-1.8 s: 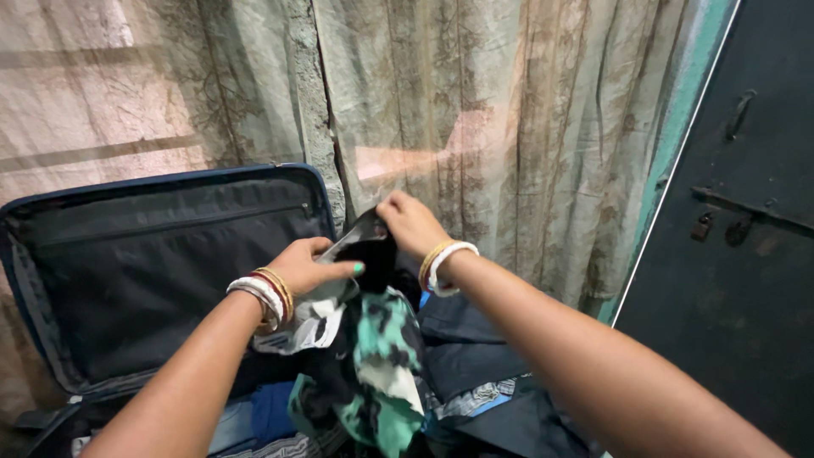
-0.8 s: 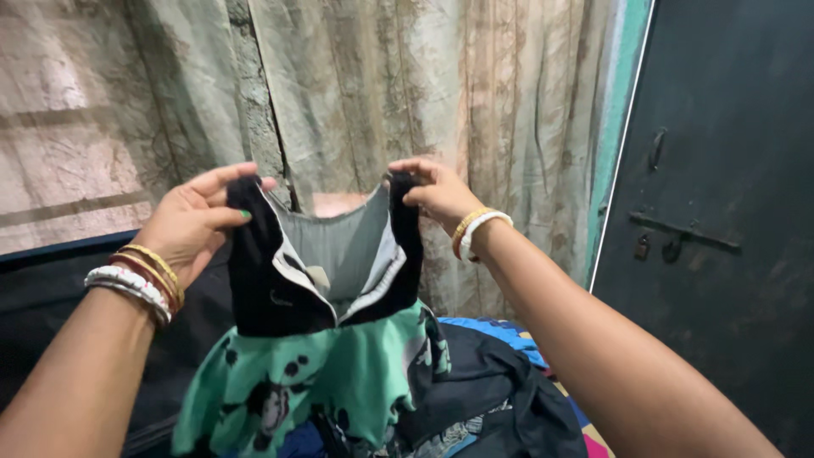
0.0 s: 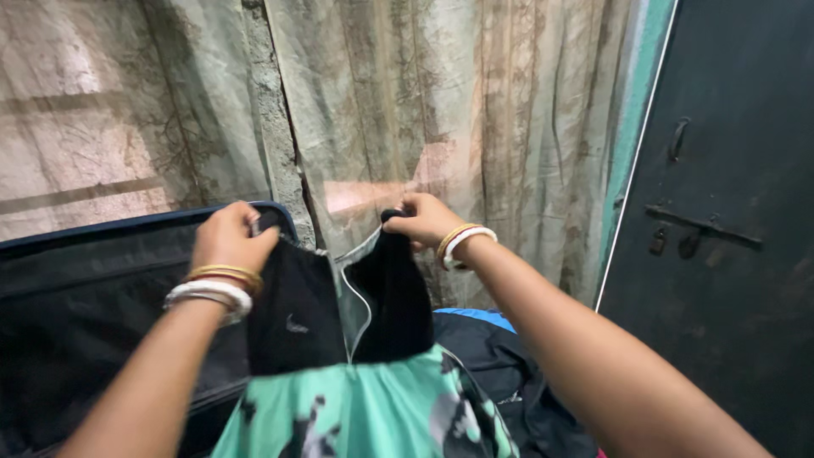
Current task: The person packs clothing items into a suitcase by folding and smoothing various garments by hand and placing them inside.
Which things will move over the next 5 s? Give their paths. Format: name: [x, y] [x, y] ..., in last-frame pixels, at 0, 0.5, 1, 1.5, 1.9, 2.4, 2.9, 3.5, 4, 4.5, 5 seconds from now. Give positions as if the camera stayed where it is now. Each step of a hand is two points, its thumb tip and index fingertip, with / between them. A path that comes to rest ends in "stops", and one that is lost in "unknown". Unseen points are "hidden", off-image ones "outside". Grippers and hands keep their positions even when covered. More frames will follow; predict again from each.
black and mint green patterned dress: [346, 369] [346, 319] [340, 344] [345, 350] [357, 388] [369, 422] [352, 406] [332, 383] [310, 365] [299, 360] [281, 351]
left hand: [274, 228]/[254, 229] [335, 199]/[303, 188] [311, 231]/[294, 203] [320, 298]/[329, 292] [326, 335]/[331, 327] [332, 359]/[339, 347] [304, 351]/[308, 321] [304, 346]/[300, 333] [284, 340]/[284, 321] [272, 346]/[274, 332] [247, 365]/[253, 344]
right hand: [384, 224]/[392, 219] [332, 190]/[336, 183] [351, 251]/[359, 215] [336, 275]/[335, 276] [367, 335]/[361, 327] [393, 353]/[381, 350] [355, 364]/[364, 321] [334, 353]/[332, 330] [316, 337]/[311, 327] [308, 329]/[307, 325] [298, 316]/[294, 310]

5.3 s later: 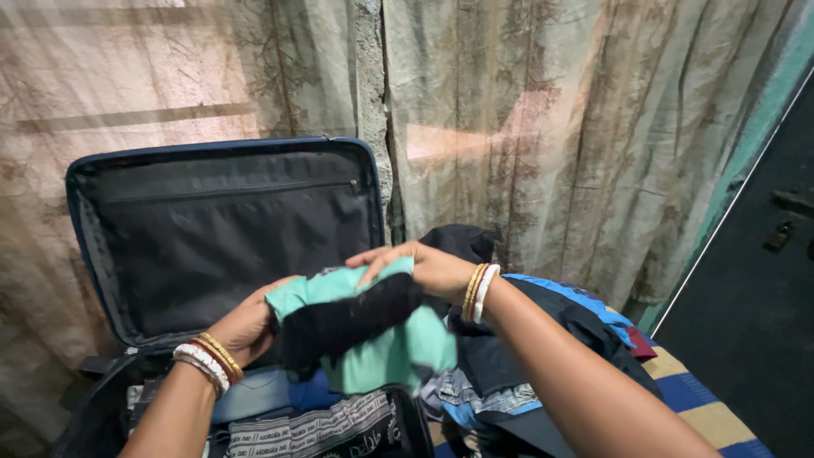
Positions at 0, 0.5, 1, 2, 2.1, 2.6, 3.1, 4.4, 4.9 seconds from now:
black and mint green patterned dress: [360, 323] [326, 332] [334, 269] [316, 291] [317, 292] [314, 379] [306, 438] outside outside
left hand: [294, 296]/[309, 283] [298, 288]/[312, 273] [319, 281]/[332, 289] [294, 273]/[303, 281] [303, 279]/[265, 283] [288, 349]/[284, 329] [281, 413]/[280, 403] outside outside
right hand: [379, 283]/[365, 287] [339, 316]/[345, 285] [336, 317]/[356, 249] [319, 302]/[326, 286] [323, 304]/[331, 283] [318, 361]/[306, 339] [311, 411]/[309, 401] outside outside

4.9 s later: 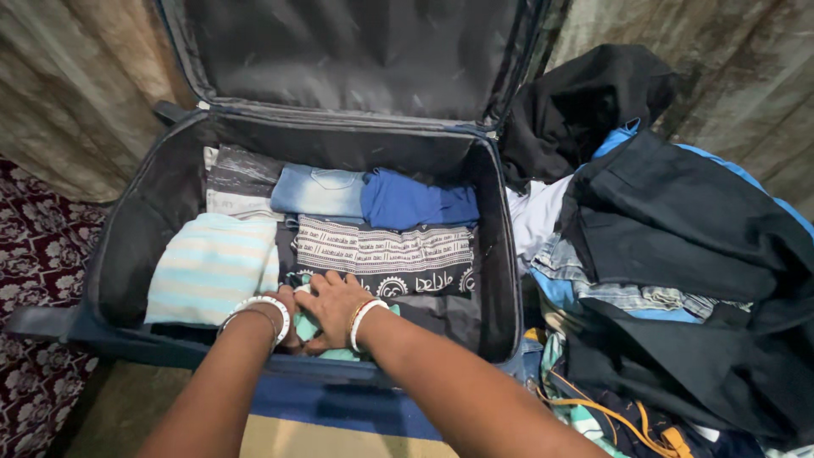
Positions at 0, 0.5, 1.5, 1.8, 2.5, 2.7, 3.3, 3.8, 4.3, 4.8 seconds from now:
black and mint green patterned dress: [308, 324] [309, 326] [346, 315] [346, 315] hidden hidden hidden hidden hidden hidden
dark navy trousers: [697, 239] [697, 239] [697, 239] [697, 239] [697, 239] [697, 239] [697, 239] [697, 239] [706, 261] [694, 273]
left hand: [295, 344]/[286, 303] [294, 351]/[282, 301] [338, 247]/[329, 200] [393, 234]/[390, 180] [569, 245]/[582, 187] [608, 278]/[607, 231] [594, 276]/[605, 243] [590, 289]/[592, 246] [601, 290]/[603, 244] [571, 262]/[544, 230]
right hand: [312, 354]/[299, 297] [312, 355]/[299, 298] [372, 249]/[367, 211] [423, 232]/[421, 194] [596, 226]/[600, 197] [635, 251]/[639, 225] [647, 265]/[670, 206] [647, 249]/[651, 220] [680, 240]/[681, 233] [700, 251]/[697, 252]

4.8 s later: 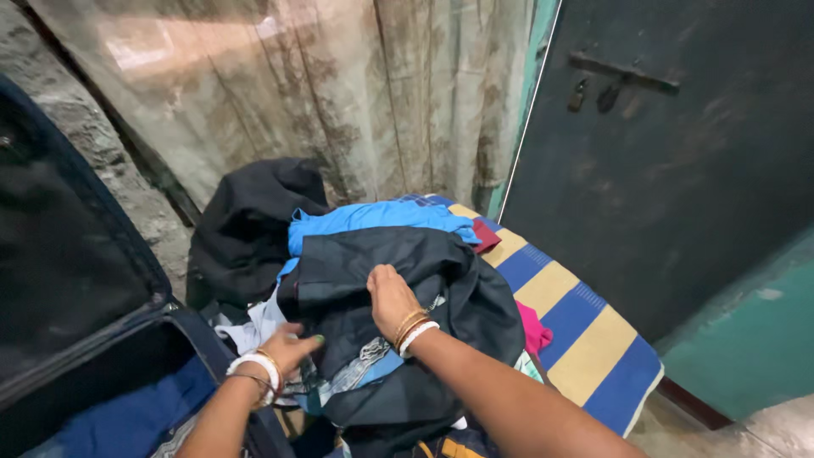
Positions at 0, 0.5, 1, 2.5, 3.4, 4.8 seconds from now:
dark navy trousers: [407, 280] [394, 301] [301, 318] [125, 352] [161, 407] outside
left hand: [321, 340]/[296, 322] [294, 277]/[252, 254] [178, 236]/[194, 189] outside outside outside
right hand: [374, 280]/[374, 281] [325, 244]/[328, 240] [211, 263]/[216, 128] outside/[29, 314] outside outside

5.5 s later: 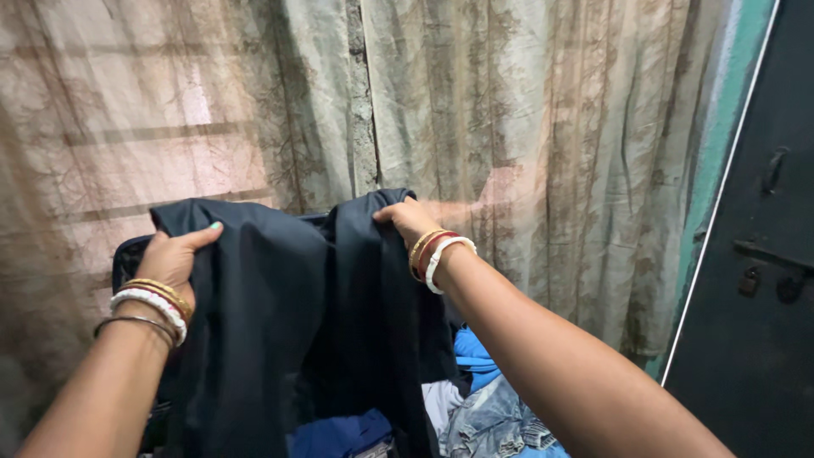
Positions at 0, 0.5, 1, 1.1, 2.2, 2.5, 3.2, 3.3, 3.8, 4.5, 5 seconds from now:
dark navy trousers: [293, 312] [326, 358] [328, 365] [323, 362] [319, 405] [318, 412] [298, 398] [289, 387] [274, 369] [296, 355] [302, 367]
left hand: [217, 225]/[202, 216] [273, 257]/[301, 254] [235, 286]/[306, 343] [228, 304]/[293, 353] [276, 367]/[280, 346] [272, 367]/[297, 332] [279, 317]/[263, 295] [263, 305]/[255, 289] [172, 270]/[171, 259] [116, 312]/[136, 308] [249, 278]/[222, 268]
right hand: [375, 212]/[375, 208] [296, 289]/[324, 262] [298, 259]/[290, 245] [296, 256]/[283, 246] [329, 317]/[319, 273] [331, 331]/[322, 311] [320, 325]/[313, 305] [319, 345]/[328, 315] [378, 329]/[379, 310] [409, 233]/[394, 236] [328, 257]/[335, 251]

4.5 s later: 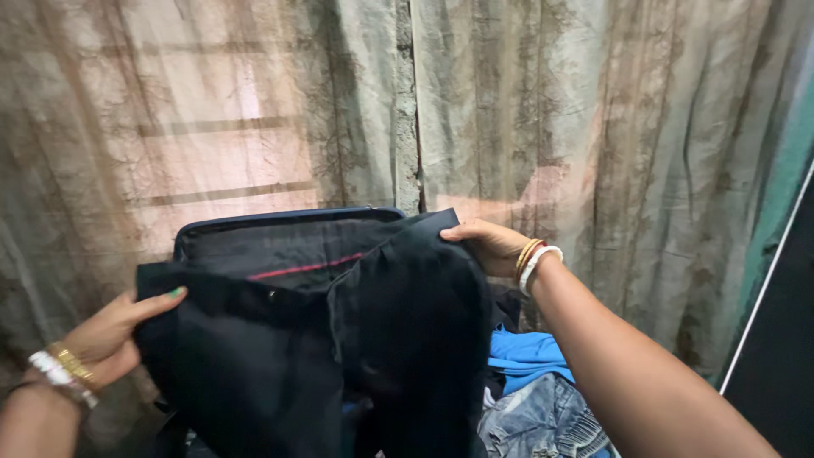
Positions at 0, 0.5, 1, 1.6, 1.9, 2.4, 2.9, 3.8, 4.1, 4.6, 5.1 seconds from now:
dark navy trousers: [331, 346] [336, 358] [339, 349] [322, 333] [350, 324] [335, 326] [317, 330] [325, 299] [314, 310] [327, 311] [306, 323]
left hand: [176, 290]/[193, 287] [293, 267]/[270, 256] [318, 253]/[301, 231] [240, 236]/[252, 227] [293, 303]/[306, 301] [263, 247]/[281, 242] [228, 251]/[241, 244] [247, 212]/[258, 205] [232, 225]/[241, 215] [242, 244]/[251, 241] [245, 256]/[242, 246]
right hand: [448, 234]/[433, 236] [368, 253]/[375, 247] [363, 251]/[344, 232] [358, 274]/[346, 275] [364, 230]/[349, 242] [385, 224]/[359, 257] [359, 239]/[352, 250] [381, 176]/[360, 193] [369, 209]/[363, 214] [360, 199]/[357, 203] [359, 227]/[355, 232]

